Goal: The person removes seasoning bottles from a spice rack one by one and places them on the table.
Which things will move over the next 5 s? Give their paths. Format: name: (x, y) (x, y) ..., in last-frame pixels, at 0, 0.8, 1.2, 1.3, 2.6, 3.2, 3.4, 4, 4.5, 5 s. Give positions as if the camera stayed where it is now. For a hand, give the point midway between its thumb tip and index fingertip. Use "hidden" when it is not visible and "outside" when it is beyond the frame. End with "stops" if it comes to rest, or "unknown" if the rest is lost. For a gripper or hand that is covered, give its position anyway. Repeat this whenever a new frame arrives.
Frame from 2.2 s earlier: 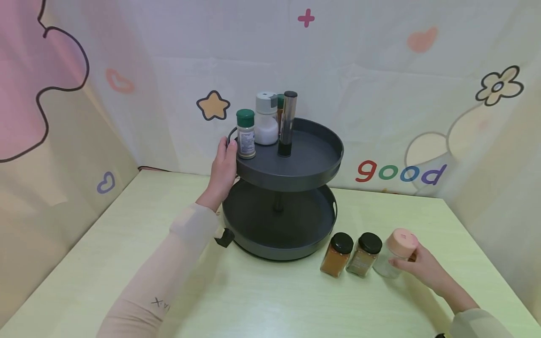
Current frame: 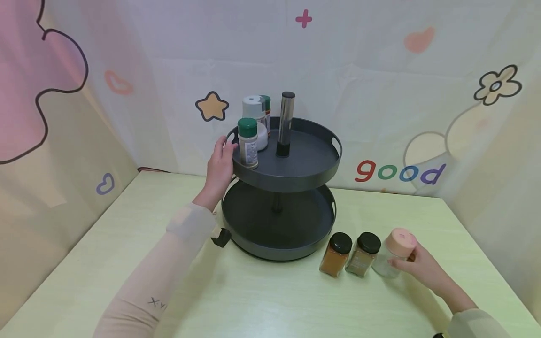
left hand: (232, 140) (238, 157) (237, 161) (235, 158) (233, 144) (239, 156) (241, 160) (248, 173) (237, 159) (231, 145)

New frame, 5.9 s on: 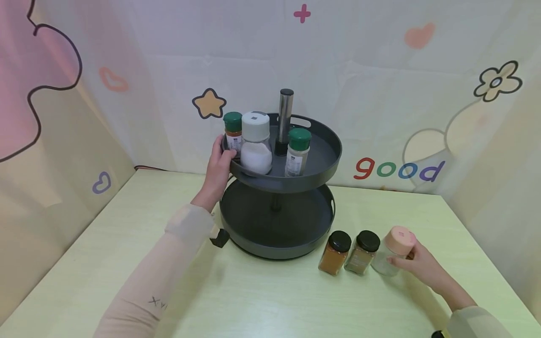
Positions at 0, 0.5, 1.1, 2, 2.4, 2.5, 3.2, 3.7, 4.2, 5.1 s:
left hand: (233, 143) (235, 147) (238, 151) stops
right hand: (385, 241) (385, 241) (385, 240) (385, 240) (386, 239) (386, 239) (391, 211) (377, 201) (369, 194) (359, 182)

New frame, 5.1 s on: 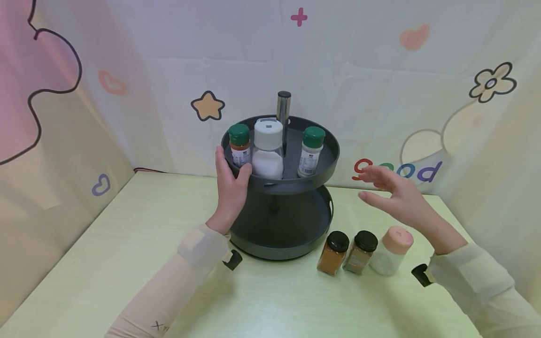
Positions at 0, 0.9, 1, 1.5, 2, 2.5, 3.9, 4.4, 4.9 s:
green-capped bottle of pale seasoning: (310, 152) (310, 152) (310, 152) (310, 152) (310, 152) (310, 152) (312, 153) (314, 149) (320, 142)
right hand: (356, 182) (345, 163) (343, 161) (334, 153) (321, 149) (312, 146) (308, 150) (311, 145) (315, 139)

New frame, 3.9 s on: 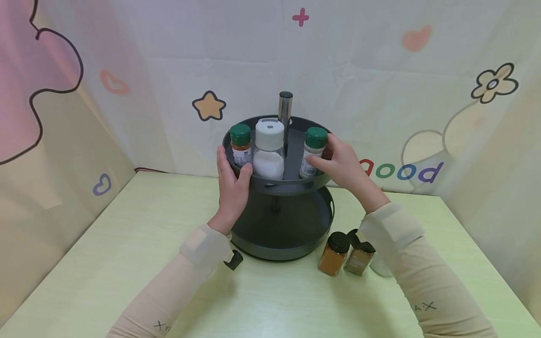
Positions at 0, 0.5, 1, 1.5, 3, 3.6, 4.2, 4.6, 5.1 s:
green-capped bottle of pale seasoning: (313, 153) (316, 150) (321, 142) (327, 140) (360, 153) (370, 174) (379, 188) (382, 205) (377, 221)
right hand: (309, 151) (312, 145) (316, 139) (322, 135) (352, 148) (362, 168) (370, 183) (373, 196) (369, 213)

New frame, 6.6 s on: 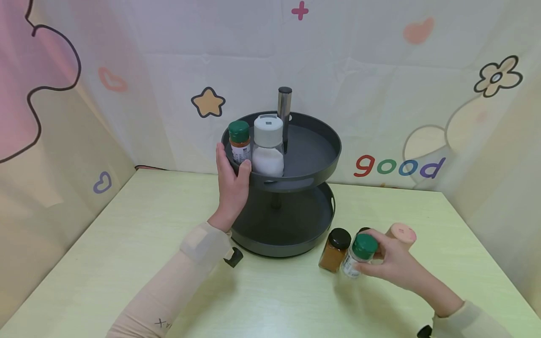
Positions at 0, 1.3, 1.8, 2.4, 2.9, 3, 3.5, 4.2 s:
green-capped bottle of pale seasoning: (358, 256) (350, 276) (350, 278) stops
right hand: (351, 247) (343, 267) (344, 269) stops

